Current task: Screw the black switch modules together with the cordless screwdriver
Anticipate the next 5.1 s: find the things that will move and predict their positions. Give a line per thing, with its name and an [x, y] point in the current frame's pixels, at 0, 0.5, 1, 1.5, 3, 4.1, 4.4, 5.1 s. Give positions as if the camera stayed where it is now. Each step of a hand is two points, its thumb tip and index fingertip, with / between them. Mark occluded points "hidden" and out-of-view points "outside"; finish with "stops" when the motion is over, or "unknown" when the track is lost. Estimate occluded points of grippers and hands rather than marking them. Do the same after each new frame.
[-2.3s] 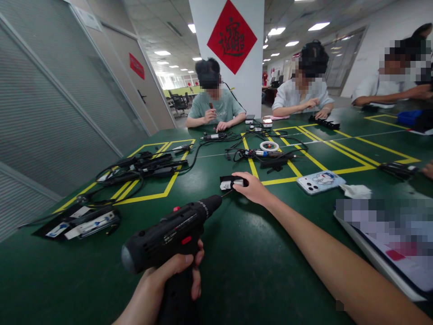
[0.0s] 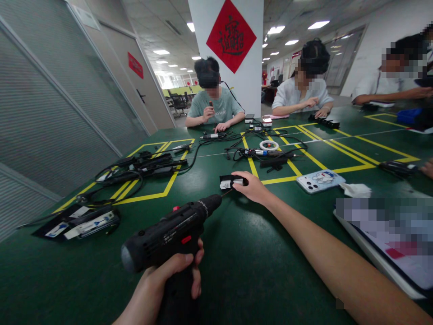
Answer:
black cordless screwdriver: [173, 240] [174, 241] [173, 240] [173, 240] [207, 282] [234, 280] stops
left hand: [196, 250]/[202, 243] [194, 250]/[202, 243] [195, 251]/[202, 242] [195, 251]/[202, 242] [180, 298]/[206, 258] [235, 194]/[236, 179] [234, 192]/[235, 181] [218, 183]/[217, 178]

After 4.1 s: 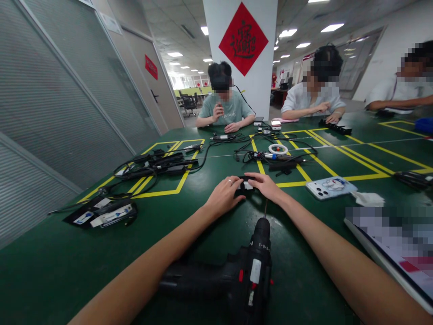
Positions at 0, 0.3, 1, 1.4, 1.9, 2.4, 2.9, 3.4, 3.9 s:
small black switch piece: hidden hidden [223, 181] [218, 184] [172, 204] [174, 200] hidden hidden hidden
left hand: [245, 195]/[246, 181] [245, 193]/[246, 182] [228, 183]/[228, 178] [221, 185]/[221, 183] [172, 208]/[171, 205] [176, 204]/[174, 201] [251, 181]/[249, 179] [252, 180]/[250, 178] [240, 190]/[241, 178]
right hand: [248, 181]/[244, 174] [248, 182]/[244, 174] [249, 181]/[244, 174] [249, 181]/[244, 174] [249, 181]/[244, 174] [252, 174]/[248, 169] [246, 173]/[241, 171] [249, 178]/[243, 172] [256, 176]/[250, 173]

